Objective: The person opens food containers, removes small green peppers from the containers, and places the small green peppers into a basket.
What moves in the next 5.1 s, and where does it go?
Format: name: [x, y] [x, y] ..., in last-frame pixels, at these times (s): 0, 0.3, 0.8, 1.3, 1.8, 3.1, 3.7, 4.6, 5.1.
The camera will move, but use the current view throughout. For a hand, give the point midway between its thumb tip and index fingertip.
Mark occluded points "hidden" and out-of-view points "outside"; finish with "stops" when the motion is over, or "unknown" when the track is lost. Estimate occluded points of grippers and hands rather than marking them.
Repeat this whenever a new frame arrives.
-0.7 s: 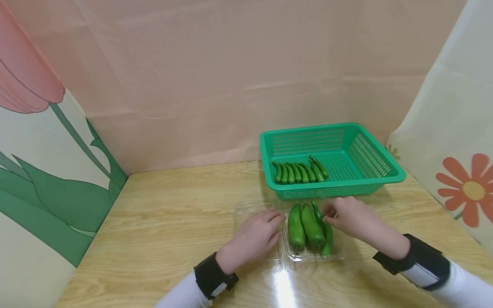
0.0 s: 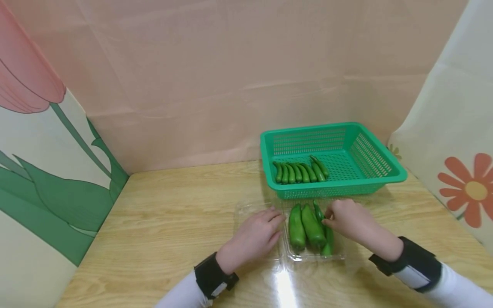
small green pepper: [329, 237] [329, 237] [326, 237] [326, 237] [326, 236] [326, 225] [328, 200] [327, 165] [327, 152]
right hand: [337, 222] [335, 223] [334, 225] [334, 225] [333, 225] [329, 213] [333, 187] [334, 152] [334, 139]

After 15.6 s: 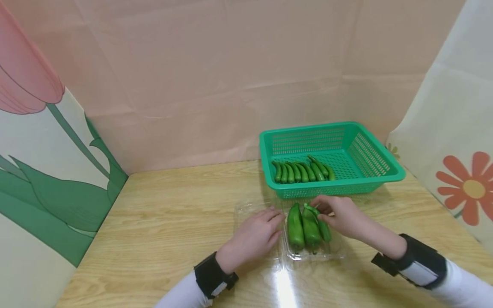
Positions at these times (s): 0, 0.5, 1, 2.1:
small green pepper: [323, 224] [324, 216] [329, 191] hidden
right hand: [327, 213] [329, 203] [337, 179] unknown

